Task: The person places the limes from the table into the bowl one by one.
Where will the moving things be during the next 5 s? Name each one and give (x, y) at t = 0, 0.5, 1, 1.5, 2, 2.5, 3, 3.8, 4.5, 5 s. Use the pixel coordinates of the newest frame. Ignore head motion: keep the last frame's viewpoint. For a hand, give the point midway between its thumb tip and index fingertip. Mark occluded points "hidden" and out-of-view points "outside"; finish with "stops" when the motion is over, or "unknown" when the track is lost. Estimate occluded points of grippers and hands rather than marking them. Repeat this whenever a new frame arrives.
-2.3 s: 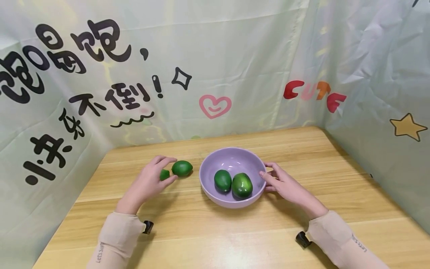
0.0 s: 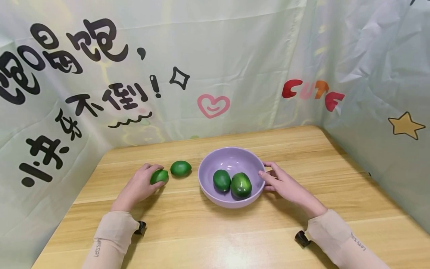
small bright green lime: (159, 176) (159, 177) (158, 176) (160, 170) (170, 161) (187, 155) (201, 157) (216, 160) (222, 163) (224, 169)
left hand: (166, 176) (166, 176) (164, 176) (167, 170) (177, 161) (194, 155) (210, 158) (225, 162) (231, 165) (230, 171)

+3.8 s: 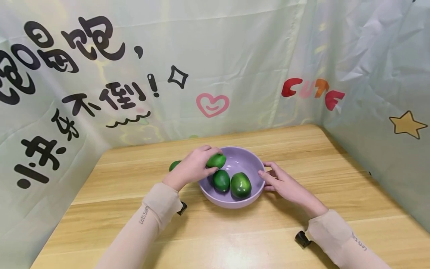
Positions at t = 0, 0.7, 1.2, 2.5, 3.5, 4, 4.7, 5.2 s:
small bright green lime: (216, 161) (221, 163) (223, 170) stops
left hand: (224, 162) (230, 165) (229, 171) (229, 171) (211, 158) (200, 159) (189, 165) (187, 168)

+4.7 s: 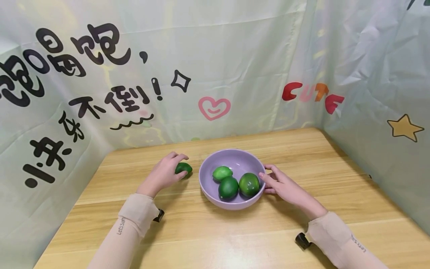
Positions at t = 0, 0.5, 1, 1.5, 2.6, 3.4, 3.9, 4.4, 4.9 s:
dark green lime: (183, 170) (182, 170) (183, 170) (183, 169) (182, 169) (183, 168) (184, 165) (187, 161) (189, 157)
left hand: (191, 166) (188, 170) (189, 169) (190, 170) (189, 170) (190, 168) (191, 165) (194, 160) (196, 158)

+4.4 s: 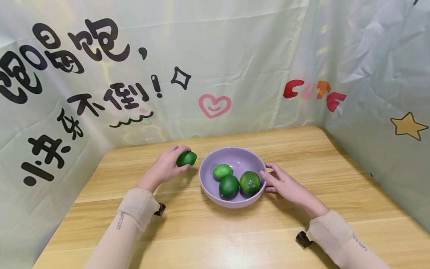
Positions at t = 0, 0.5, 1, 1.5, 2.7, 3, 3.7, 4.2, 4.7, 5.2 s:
dark green lime: (187, 159) (189, 156) (194, 153) (200, 152) (231, 161) (236, 164) (243, 168) (243, 171) stops
left hand: (194, 159) (197, 156) (201, 153) (208, 152) (239, 162) (244, 165) (251, 169) (251, 174) stops

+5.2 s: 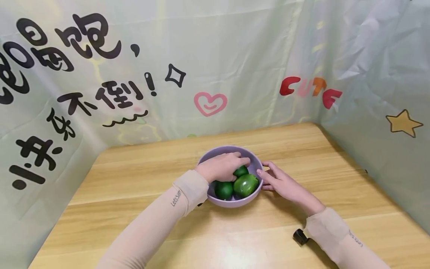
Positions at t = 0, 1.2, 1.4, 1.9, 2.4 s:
left hand: (248, 173) (246, 174) (246, 174) (246, 173) (239, 169)

